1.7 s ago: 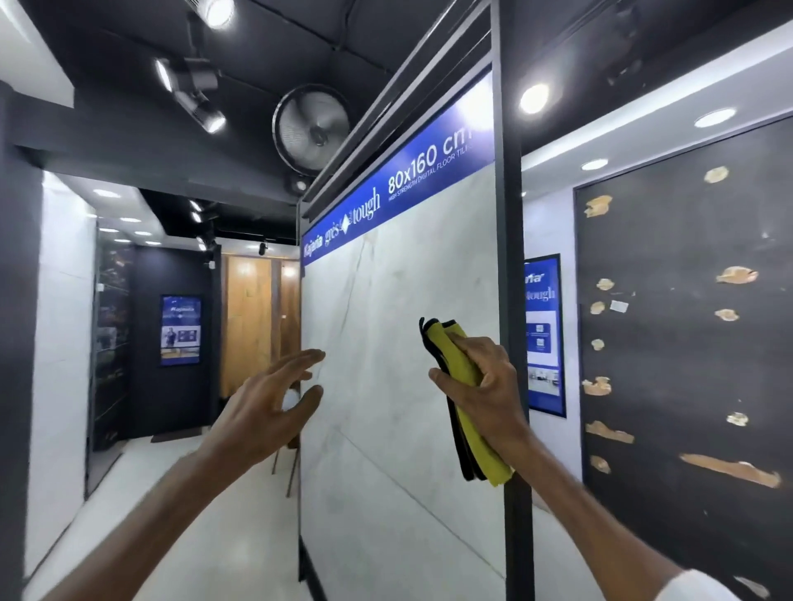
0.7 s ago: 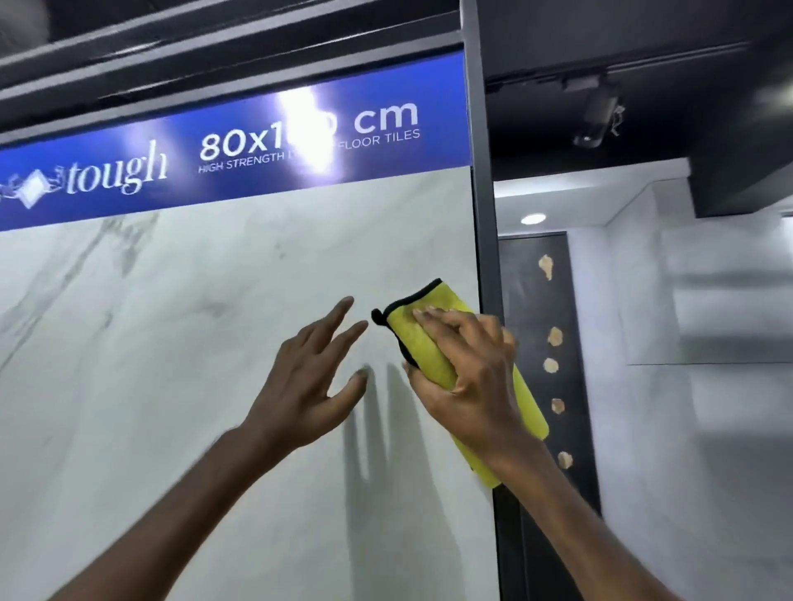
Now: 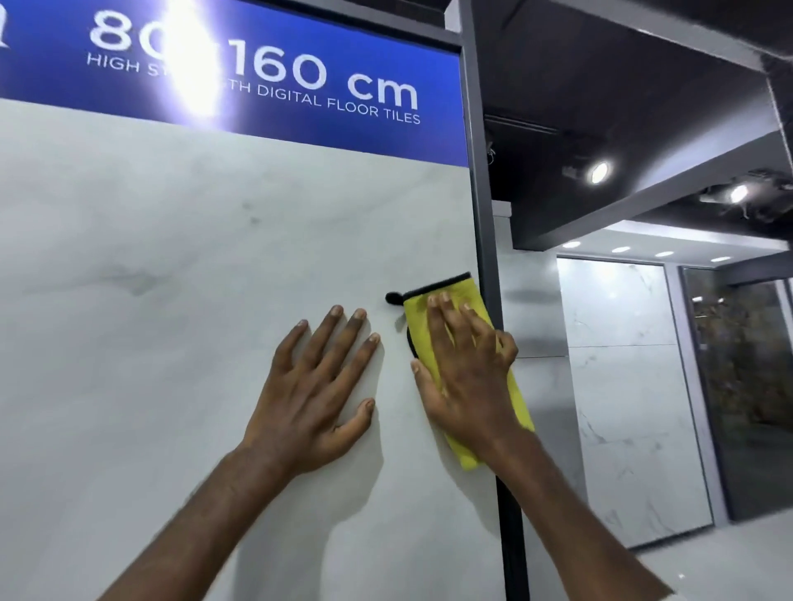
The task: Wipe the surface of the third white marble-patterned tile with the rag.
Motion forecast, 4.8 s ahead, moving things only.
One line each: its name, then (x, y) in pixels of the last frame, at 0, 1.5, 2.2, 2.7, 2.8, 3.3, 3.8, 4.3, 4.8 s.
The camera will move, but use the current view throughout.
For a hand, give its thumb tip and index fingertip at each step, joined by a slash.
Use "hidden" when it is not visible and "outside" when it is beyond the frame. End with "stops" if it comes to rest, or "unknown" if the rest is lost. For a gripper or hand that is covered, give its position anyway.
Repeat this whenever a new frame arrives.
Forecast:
yellow rag with black trim: (465, 368) (475, 477) outside outside outside outside outside (388, 495) (391, 329)
left hand: (361, 392)/(364, 332) (360, 487)/(360, 418) (339, 598)/(339, 517) outside outside outside outside (248, 393)/(243, 322) (259, 406)/(250, 331)
right hand: (416, 364)/(434, 303) (428, 462)/(458, 405) outside/(461, 592) outside/(447, 551) outside/(448, 582) outside/(442, 598) outside (345, 467)/(382, 412) (343, 318)/(376, 263)

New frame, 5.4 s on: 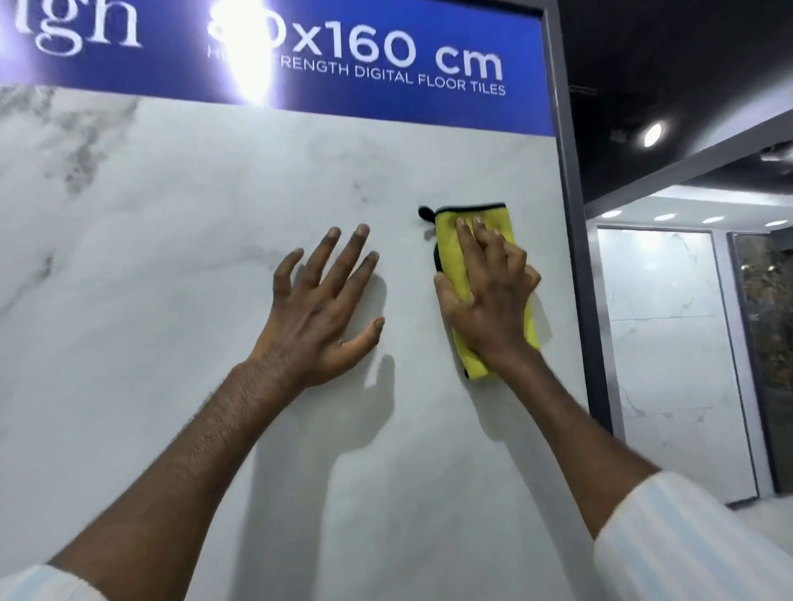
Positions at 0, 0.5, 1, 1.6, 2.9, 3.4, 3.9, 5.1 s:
yellow rag with black trim: (486, 289) (465, 167) (437, 206) (427, 348) outside outside outside outside
left hand: (368, 315)/(361, 252) (365, 315)/(358, 254) (335, 311)/(332, 248) (327, 326)/(321, 264) (286, 553)/(291, 482) (285, 550)/(291, 480) outside/(233, 558) (197, 460)/(200, 391)
right hand: (438, 270)/(458, 218) (424, 148)/(444, 100) (391, 192)/(400, 137) (378, 328)/(403, 271) outside/(405, 556) outside/(395, 551) outside (289, 575)/(317, 512)

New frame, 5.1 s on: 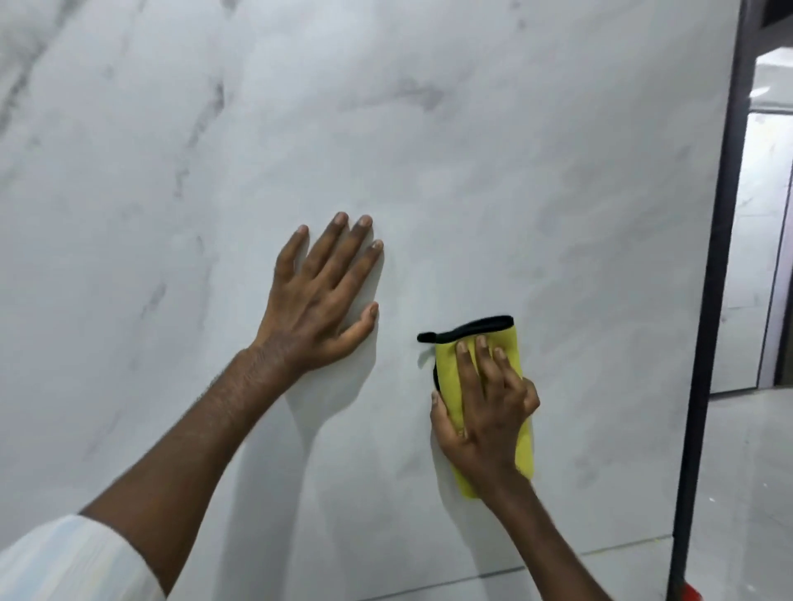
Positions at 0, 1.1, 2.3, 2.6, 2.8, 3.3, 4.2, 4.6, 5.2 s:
yellow rag with black trim: (482, 406) outside (404, 87) (398, 195) (395, 159) (401, 350) (379, 558) (340, 433) (289, 464)
left hand: (366, 294)/(365, 234) (353, 166)/(344, 95) (311, 234)/(297, 169) (295, 315)/(287, 245) (295, 313)/(283, 244) (286, 318)/(274, 253) (265, 395)/(251, 340) (207, 467)/(203, 405) (197, 460)/(197, 399)
right hand: (438, 386)/(463, 341) outside (358, 98)/(377, 17) (352, 195)/(369, 117) (346, 153)/(372, 76) (355, 334)/(384, 280) (338, 547)/(352, 503) (294, 427)/(318, 377) (251, 454)/(272, 399)

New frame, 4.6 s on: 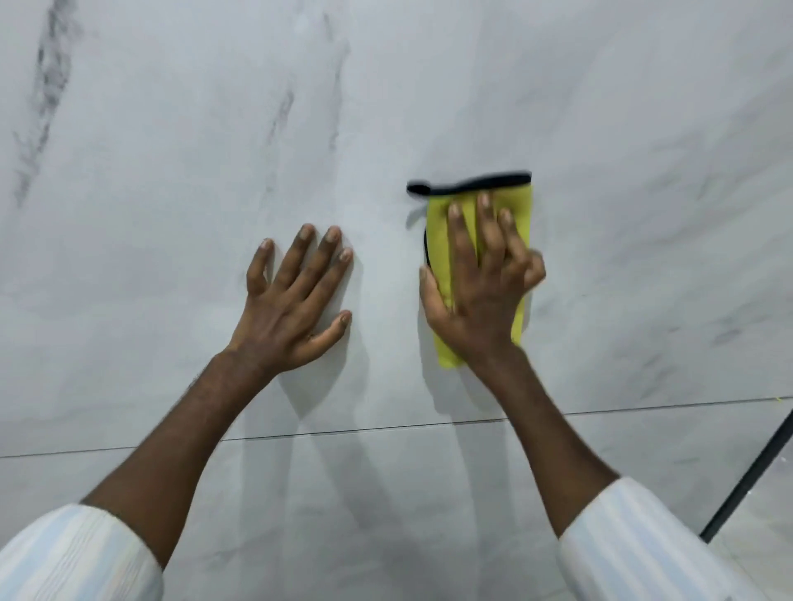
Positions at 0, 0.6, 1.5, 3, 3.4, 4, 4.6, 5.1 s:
yellow rag with black trim: (478, 269) (426, 297) outside outside (296, 74) (296, 112) (284, 184) (266, 301)
left hand: (342, 299)/(336, 238) (337, 289)/(335, 228) (242, 52)/outside outside outside (161, 177)/(126, 98) (177, 296)/(154, 233) (180, 299)/(155, 241)
right hand: (426, 264)/(455, 209) (382, 289)/(407, 232) outside outside (245, 77)/outside (252, 107)/(245, 1) (243, 177)/(252, 97) (233, 286)/(237, 224)

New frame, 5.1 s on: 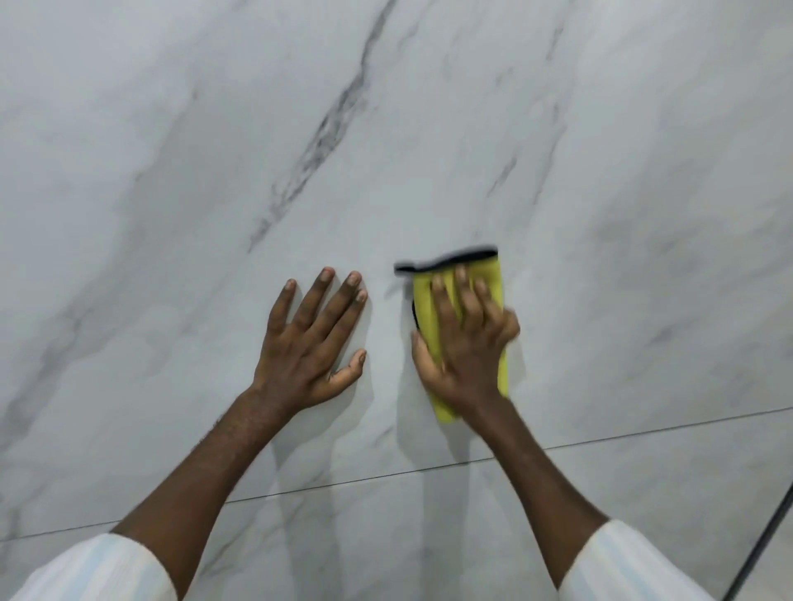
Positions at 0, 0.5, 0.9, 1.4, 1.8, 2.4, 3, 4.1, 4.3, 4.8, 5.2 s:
yellow rag with black trim: (460, 333) (430, 466) (403, 323) (374, 364) (367, 177) outside outside (231, 144) (223, 82) (265, 372) (262, 319)
left hand: (355, 336)/(352, 281) (299, 313)/(291, 256) (296, 313)/(286, 258) (251, 268)/(239, 204) (223, 216)/(201, 149) (220, 75)/outside (225, 24)/outside (105, 40)/outside (144, 218)/(122, 130) (145, 262)/(119, 186) (171, 378)/(148, 321)
right hand: (415, 321)/(440, 265) (393, 457)/(411, 419) (356, 312)/(390, 260) (328, 343)/(351, 278) (319, 203)/(343, 119) outside outside (184, 131)/(188, 35) (168, 83)/outside (234, 351)/(243, 297) (231, 332)/(241, 279)

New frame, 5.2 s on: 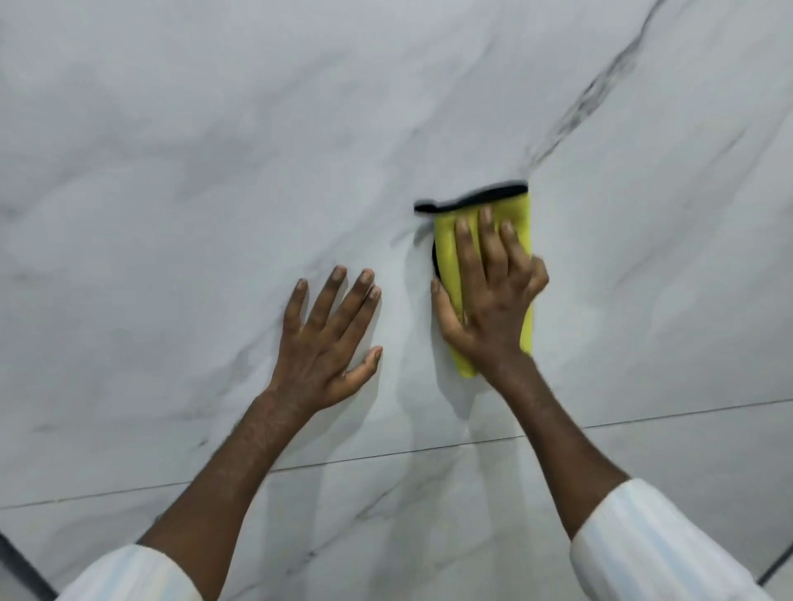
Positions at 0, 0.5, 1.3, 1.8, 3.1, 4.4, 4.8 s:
yellow rag with black trim: (483, 279) (454, 307) (361, 324) (381, 242) outside (283, 215) (276, 215)
left hand: (370, 334)/(365, 278) (341, 326)/(330, 270) (263, 283)/(249, 221) (247, 244)/(240, 174) outside (133, 130)/(103, 36) (171, 303)/(172, 245)
right hand: (441, 291)/(469, 239) (405, 304)/(434, 252) (324, 318)/(345, 268) (337, 221)/(368, 148) outside (245, 218)/(257, 147) (234, 205)/(260, 138)

